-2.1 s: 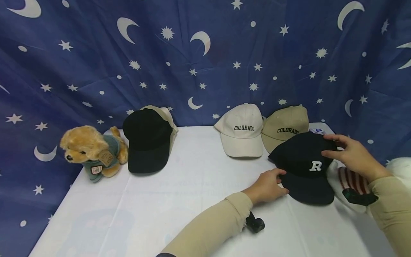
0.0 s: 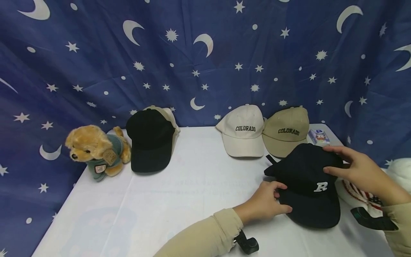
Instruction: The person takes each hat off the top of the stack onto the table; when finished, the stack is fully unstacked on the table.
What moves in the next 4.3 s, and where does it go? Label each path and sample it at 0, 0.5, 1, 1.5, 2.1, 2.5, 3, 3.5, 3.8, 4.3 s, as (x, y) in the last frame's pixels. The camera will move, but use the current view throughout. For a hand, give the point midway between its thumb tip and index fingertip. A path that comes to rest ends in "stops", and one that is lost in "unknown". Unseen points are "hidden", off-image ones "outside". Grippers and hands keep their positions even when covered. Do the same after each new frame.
navy cap with white R: (308, 183) (305, 178) (299, 180) (303, 175) (305, 170) (305, 170) (301, 169) stops
left hand: (288, 199) (286, 191) (281, 192) (287, 186) (290, 181) (290, 180) (268, 170) (228, 159) (203, 160) (165, 159)
right hand: (321, 157) (318, 154) (313, 155) (315, 150) (315, 144) (319, 144) (322, 136) (297, 138) (279, 141) (246, 142)

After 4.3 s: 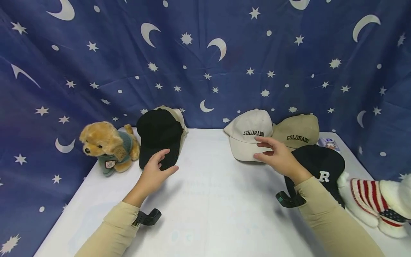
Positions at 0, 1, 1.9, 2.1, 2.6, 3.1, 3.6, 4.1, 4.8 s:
plain black cap: (159, 139) (159, 139) (159, 140) (159, 140) (158, 140) (162, 141) (163, 141) (164, 143) (184, 150)
left hand: (173, 158) (147, 157) (147, 157) (147, 158) (146, 158) (150, 158) (152, 158) (152, 156) (170, 161)
right hand: (254, 147) (200, 139) (177, 135) (173, 133) (170, 131) (175, 132) (177, 133) (179, 133) (197, 130)

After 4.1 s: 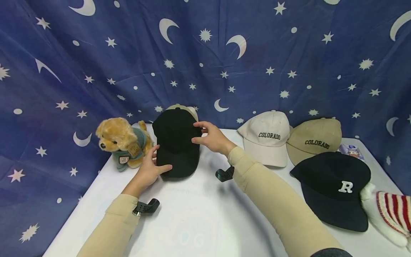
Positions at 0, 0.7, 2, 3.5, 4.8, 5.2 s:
plain black cap: (177, 142) (198, 150) (259, 172) (283, 178) stops
left hand: (164, 154) (182, 161) (237, 184) (263, 189) (253, 183) (229, 170)
right hand: (192, 132) (211, 130) (268, 143) (283, 146) (293, 146) (286, 144)

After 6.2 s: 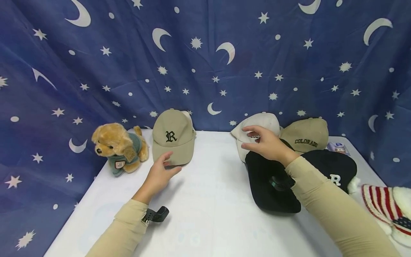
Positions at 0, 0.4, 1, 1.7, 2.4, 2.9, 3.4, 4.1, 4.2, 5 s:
khaki cap with black R: (173, 137) (173, 137) (173, 137) (173, 137) (173, 138) (173, 138) (173, 138) (175, 140) (175, 140) (184, 146)
left hand: (176, 159) (166, 156) stops
right hand: (242, 137) (224, 134) (206, 131) (200, 133) (198, 133) (188, 128) (186, 126) (182, 123) (180, 126) (191, 129)

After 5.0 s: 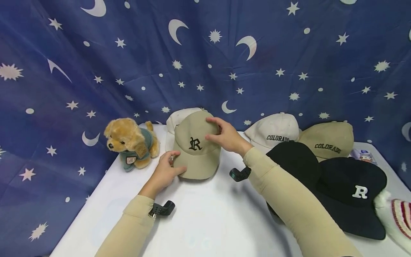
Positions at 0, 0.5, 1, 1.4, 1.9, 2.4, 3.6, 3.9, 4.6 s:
khaki cap with black R: (197, 145) (211, 155) (224, 166) (233, 173) (239, 183) (236, 179) (237, 186) stops
left hand: (182, 159) (194, 167) (204, 177) (211, 184) (214, 192) (214, 191) (214, 195) stops
right hand: (205, 127) (221, 137) (235, 145) (245, 152) (252, 162) (250, 159) (252, 165) (255, 165) (271, 158)

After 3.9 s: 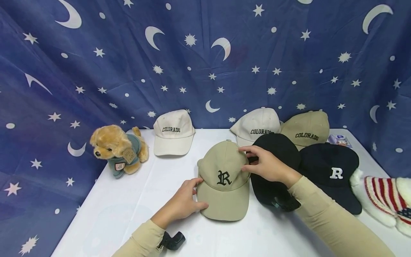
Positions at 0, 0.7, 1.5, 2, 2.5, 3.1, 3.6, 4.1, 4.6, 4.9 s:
plain black cap: (275, 171) (275, 171) (275, 171) (275, 171) (275, 171) (274, 171) (276, 177) stops
left hand: (204, 191) (204, 191) (225, 198) (255, 203) (268, 207) (270, 206) (270, 213) (267, 215) (266, 211) (265, 211)
right hand: (240, 159) (253, 150) (278, 142) (285, 141) (284, 143) (286, 145) (287, 150) (288, 152) stops

